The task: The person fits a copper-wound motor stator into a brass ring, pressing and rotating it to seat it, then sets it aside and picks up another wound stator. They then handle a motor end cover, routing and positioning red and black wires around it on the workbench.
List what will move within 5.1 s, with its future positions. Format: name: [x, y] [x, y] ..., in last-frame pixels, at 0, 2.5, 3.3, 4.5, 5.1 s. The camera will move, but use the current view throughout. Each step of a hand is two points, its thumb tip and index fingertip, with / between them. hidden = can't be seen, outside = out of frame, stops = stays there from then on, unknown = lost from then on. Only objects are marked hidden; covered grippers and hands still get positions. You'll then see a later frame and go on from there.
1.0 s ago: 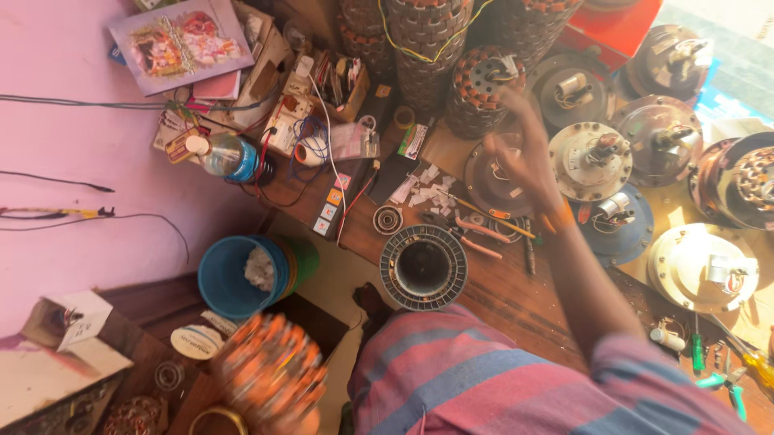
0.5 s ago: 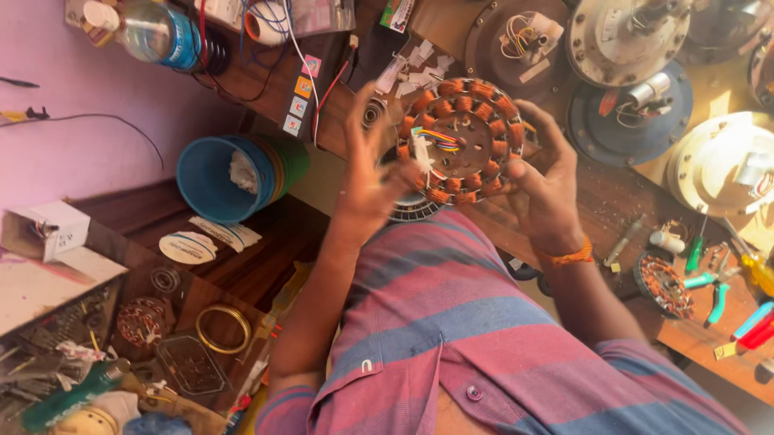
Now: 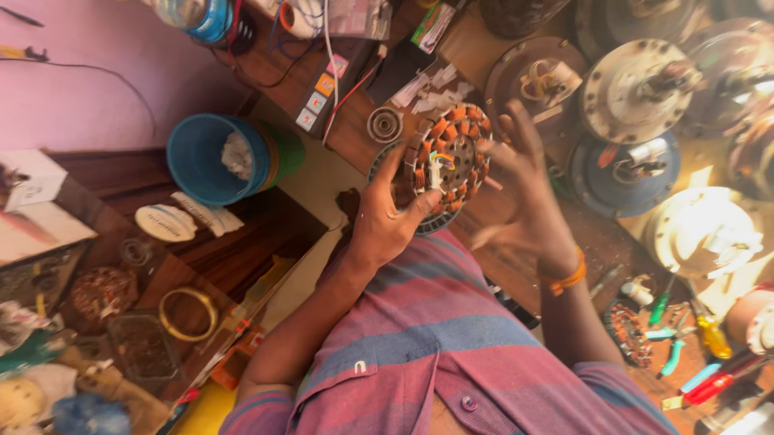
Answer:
copper-wound stator: [104, 295] [92, 299] [137, 313] [218, 325] [236, 305]
left hand: [436, 194]/[417, 139] [125, 294]/[87, 305] [102, 331]/[147, 289] [233, 289]/[219, 289] [239, 298]/[241, 271]
right hand: [466, 248]/[479, 149] [392, 190]/[383, 179] [253, 330]/[224, 311] [305, 294]/[293, 251] [295, 278]/[307, 243]

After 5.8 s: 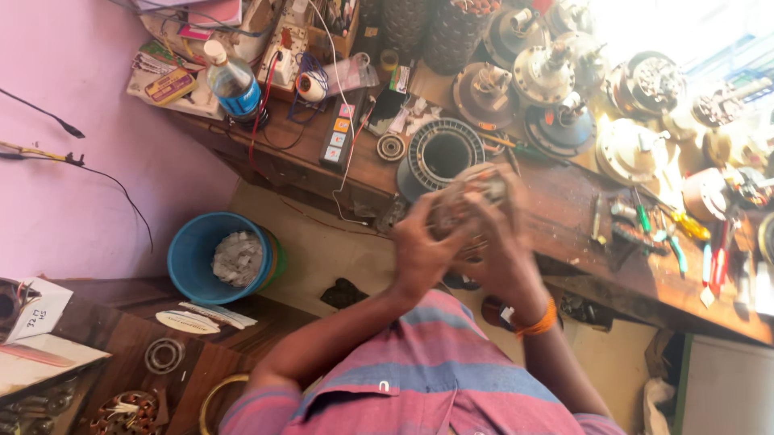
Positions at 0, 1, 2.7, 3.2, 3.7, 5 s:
copper-wound stator: [474, 210] outside hidden hidden hidden outside
copper-wound stator: [123, 416] [123, 416] hidden [131, 403] [121, 401] [440, 175]
left hand: [482, 221]/[461, 190] [310, 280]/[298, 265] [289, 383]/[270, 389] [136, 383]/[71, 427] [139, 375]/[49, 430] [452, 172]/[445, 165]
right hand: [446, 259]/[474, 195] [473, 24]/outside unknown

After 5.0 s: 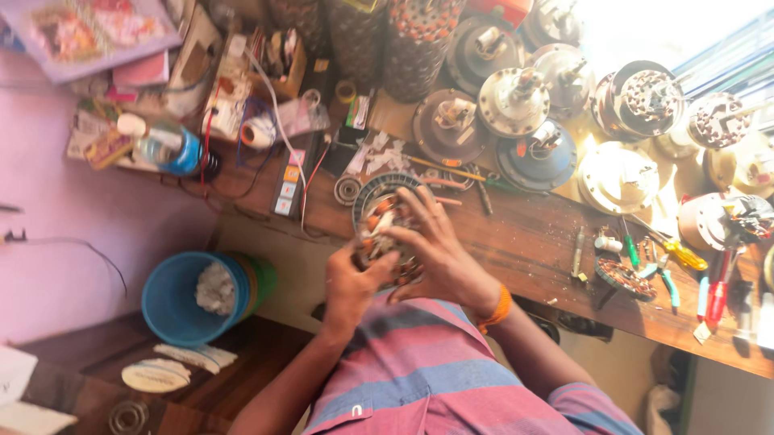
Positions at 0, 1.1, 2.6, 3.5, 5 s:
copper-wound stator: [389, 242] outside hidden hidden hidden
left hand: [394, 251]/[390, 238] [258, 310]/[223, 303] [307, 377]/[370, 326] [261, 431]/[340, 378] [366, 317]/[370, 307]
right hand: [394, 300]/[384, 229] [427, 49]/outside outside outside [506, 245]/[502, 254]

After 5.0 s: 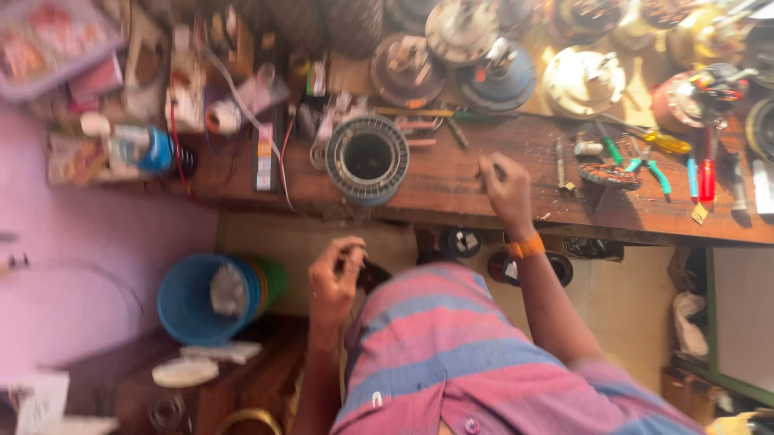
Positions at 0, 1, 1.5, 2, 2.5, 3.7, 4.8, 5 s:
brown fan motor housing: [406, 70] [406, 70] [407, 69] [401, 69] [463, 37] [694, 213] [472, 150] [472, 150]
grey-blue plastic spool: [366, 160] [366, 160] [366, 160] [366, 160] [366, 160] [467, 161] [443, 178] [443, 178]
left hand: [358, 251]/[360, 242] [342, 251]/[339, 245] [348, 250]/[350, 244] [315, 321]/[329, 296] [319, 312]/[342, 284] [429, 166]/[425, 153] [335, 254]/[333, 255] [229, 229]/[236, 232]
right hand: [480, 158]/[480, 169] [404, 46]/[421, 48] [409, 48]/[422, 37] [404, 46]/[407, 40] [494, 30]/[485, 21] [699, 200]/[707, 186] [507, 191]/[504, 191] [479, 246]/[477, 245]

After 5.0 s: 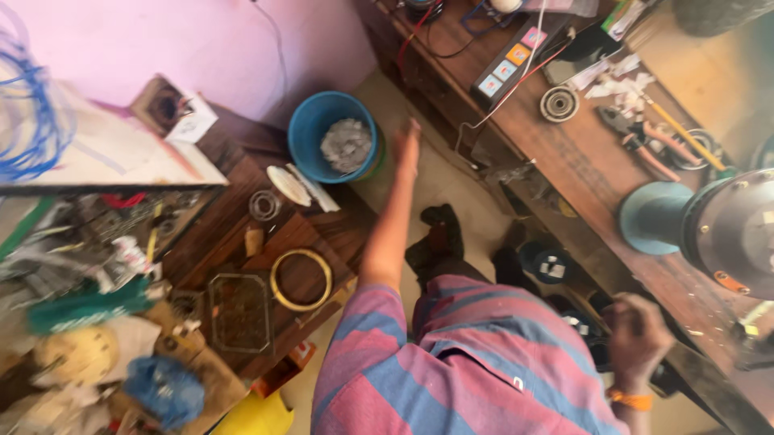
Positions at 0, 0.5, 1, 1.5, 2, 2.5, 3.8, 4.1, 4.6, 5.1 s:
brown fan motor housing: [738, 236] [738, 236] [738, 236] [738, 236] [738, 236] [738, 236] [741, 220] [737, 233] [737, 226] [694, 209]
red twisted test lead wire: [414, 34] [446, 19] [399, 64] [439, 57] [474, 172] [522, 336] [532, 370] [553, 368] [594, 372] [633, 397]
left hand: [421, 104]/[417, 109] [437, 62]/[423, 55] [414, 88]/[405, 77] [445, 98]/[436, 102] [512, 231]/[519, 248] [466, 217]/[476, 227] outside outside [761, 252]/[736, 231] [728, 117]/[736, 89]
right hand: [628, 307]/[627, 306] [566, 354]/[564, 349] [531, 344]/[527, 339] [506, 343]/[505, 339] [497, 327]/[490, 321] outside outside outside outside/[671, 426] [701, 434]/[694, 423]

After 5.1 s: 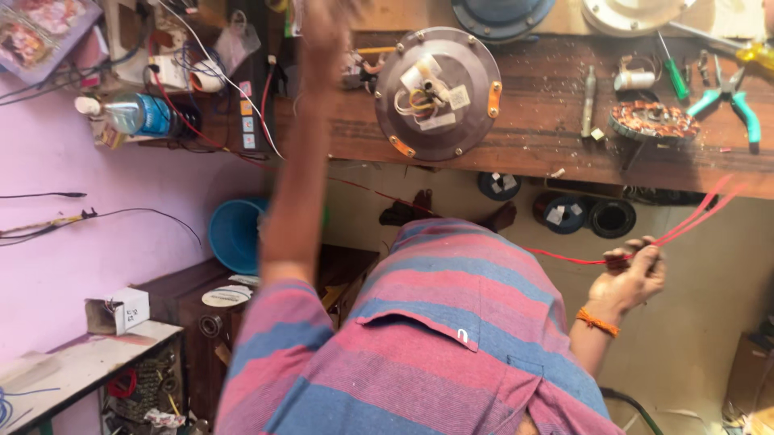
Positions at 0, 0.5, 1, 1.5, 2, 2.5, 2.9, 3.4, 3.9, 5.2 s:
red twisted test lead wire: [568, 259] [577, 224] [532, 149] [496, 134] [492, 195] [498, 203] [496, 207] [493, 203] [491, 205] [481, 207]
left hand: [371, 25]/[356, 4] [448, 95]/[443, 58] [446, 119]/[442, 89] [495, 161]/[506, 150] [457, 152]/[464, 141] [456, 149]/[461, 138] [449, 146]/[459, 141] [435, 140]/[448, 139] [433, 142]/[444, 140] [430, 143]/[440, 144]
right hand: [657, 245]/[647, 238] [662, 199]/[674, 188] [523, 186]/[522, 175] [500, 176]/[499, 168] [537, 133]/[533, 129] [543, 138]/[541, 134] [548, 141]/[546, 139] [542, 139]/[542, 137] [545, 139]/[546, 135] [511, 127]/[510, 110]

